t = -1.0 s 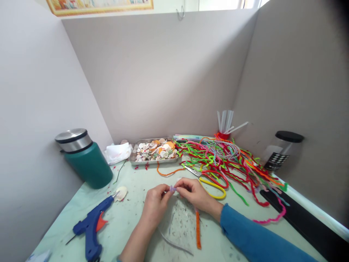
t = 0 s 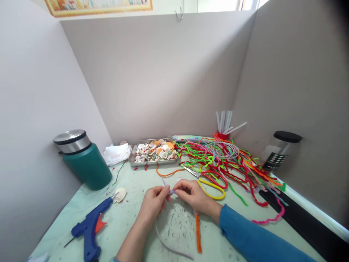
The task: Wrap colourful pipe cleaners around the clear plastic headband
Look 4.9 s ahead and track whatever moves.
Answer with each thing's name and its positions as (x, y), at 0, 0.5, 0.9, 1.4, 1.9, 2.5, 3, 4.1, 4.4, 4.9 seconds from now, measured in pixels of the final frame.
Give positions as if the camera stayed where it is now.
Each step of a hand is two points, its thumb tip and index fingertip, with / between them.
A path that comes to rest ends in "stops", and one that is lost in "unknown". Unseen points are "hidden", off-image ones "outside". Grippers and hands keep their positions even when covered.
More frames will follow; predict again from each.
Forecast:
left hand: (170, 184)/(170, 199) (168, 187)/(170, 186) (169, 191)/(174, 187) (171, 190)/(173, 193) (174, 189)/(173, 196) (170, 193)/(172, 194) (172, 191)/(173, 199) (167, 191)/(173, 188) (168, 191)/(174, 186) (169, 190)/(174, 191)

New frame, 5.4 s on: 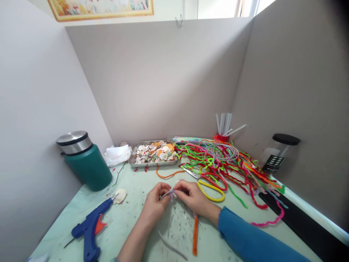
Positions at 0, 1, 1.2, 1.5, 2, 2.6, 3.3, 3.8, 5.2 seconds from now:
left hand: (173, 194)/(172, 189) (170, 195)/(172, 196) (169, 193)/(172, 197) (171, 194)/(169, 200) (171, 188)/(169, 200) (168, 193)/(172, 186) (168, 192)/(174, 191) (169, 192)/(173, 195) (170, 195)/(172, 197)

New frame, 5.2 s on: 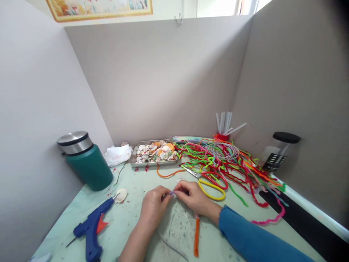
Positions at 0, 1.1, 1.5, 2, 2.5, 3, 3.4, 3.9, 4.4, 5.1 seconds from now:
lavender pipe cleaner: (173, 193) (172, 194) (172, 191) (174, 187) (173, 191) (174, 191) (173, 193) (182, 194) (179, 190) (179, 192)
left hand: (170, 194)/(173, 196) (170, 192)/(172, 200) (170, 190)/(171, 195) (168, 190)/(175, 187) (168, 191)/(173, 193) (170, 192)/(172, 194) (171, 192)/(171, 199) (170, 191)/(170, 197) (167, 188)/(166, 192) (168, 191)/(170, 192)
right hand: (177, 192)/(176, 195) (176, 194)/(174, 196) (177, 191)/(176, 194) (177, 189)/(177, 192) (177, 191)/(177, 194) (177, 192)/(176, 195) (175, 193)/(175, 195) (182, 179)/(179, 185) (182, 181)/(179, 187) (179, 187)/(177, 190)

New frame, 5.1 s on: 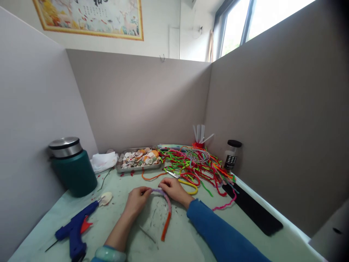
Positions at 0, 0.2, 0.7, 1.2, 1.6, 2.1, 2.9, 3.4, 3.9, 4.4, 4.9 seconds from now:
clear plastic headband partly wrapped in pipe cleaners: (156, 190) (155, 191) (157, 194) (158, 195) (158, 196) (158, 196) (158, 194) (158, 190) (162, 198) stops
lavender pipe cleaner: (160, 191) (160, 192) (161, 196) (162, 197) (161, 198) (162, 198) (162, 196) (162, 192) (166, 200) stops
left hand: (151, 190)/(153, 192) (151, 191)/(153, 190) (154, 194)/(154, 197) (154, 194)/(154, 197) (154, 195)/(154, 197) (154, 194)/(154, 196) (154, 192)/(154, 195) (155, 189)/(155, 193) (158, 195)/(158, 201) stops
right hand: (160, 186)/(159, 189) (160, 186)/(160, 189) (160, 186)/(160, 190) (159, 184)/(159, 189) (159, 184)/(159, 189) (158, 185)/(159, 191) (160, 186)/(160, 190) (160, 186)/(159, 190) (160, 184)/(159, 188) (161, 180)/(159, 184) (182, 157)/(181, 159)

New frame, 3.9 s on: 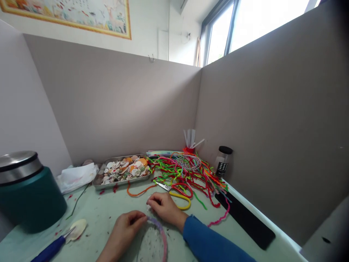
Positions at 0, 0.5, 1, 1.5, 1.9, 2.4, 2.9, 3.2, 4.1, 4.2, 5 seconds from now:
clear plastic headband partly wrapped in pipe cleaners: (152, 220) (152, 221) (153, 222) (153, 222) (152, 222) (150, 218) (148, 211) (147, 212) (142, 212) (142, 213) (136, 215)
lavender pipe cleaner: (156, 222) (157, 223) (157, 224) (156, 224) (157, 224) (155, 220) (153, 212) (152, 212) (148, 212) (147, 212) (143, 212)
long orange pipe cleaner: hidden hidden hidden hidden (182, 151) (176, 134) (146, 181) (156, 172) (156, 176) (158, 173) (167, 199)
left hand: (147, 216)/(147, 223) (147, 217)/(146, 224) (148, 219)/(149, 224) (147, 218)/(149, 223) (146, 219)/(148, 223) (145, 217)/(147, 220) (140, 212)/(143, 212) (140, 216)/(144, 209) (134, 208)/(136, 209) (134, 208)/(136, 208) (126, 206)/(129, 209)
right hand: (150, 202)/(148, 206) (150, 198)/(148, 203) (174, 166)/(172, 169) (168, 162)/(169, 160) (166, 153)/(166, 152) (164, 140)/(162, 143) (146, 178)/(144, 187) (143, 182)/(142, 191) (135, 196)/(138, 202) (135, 197)/(139, 204) (135, 202)/(132, 207)

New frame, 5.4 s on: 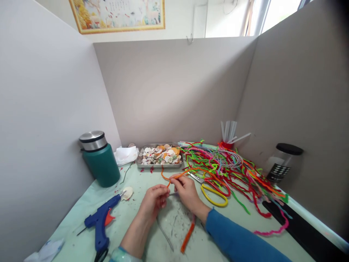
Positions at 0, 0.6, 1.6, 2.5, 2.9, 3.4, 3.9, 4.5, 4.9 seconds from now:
lavender pipe cleaner: (176, 194) (174, 195) (178, 194) (180, 194) (180, 194) (178, 195) (179, 197) (180, 198) (181, 199)
long orange pipe cleaner: (189, 173) (195, 175) (185, 161) (185, 171) (188, 161) (189, 158) (188, 158) (182, 156) (179, 157)
left hand: (168, 188)/(169, 191) (167, 186)/(166, 190) (169, 187)/(167, 192) (170, 189)/(167, 191) (171, 191)/(169, 191) (164, 194)/(168, 194) (168, 193)/(169, 195) (169, 194)/(171, 198) (169, 196)/(172, 197)
right hand: (173, 179)/(170, 181) (173, 182)/(170, 185) (173, 178)/(173, 186) (170, 185)/(173, 191) (175, 178)/(176, 184) (174, 181)/(176, 187) (172, 184)/(176, 190) (173, 182)/(174, 188) (177, 174)/(178, 181)

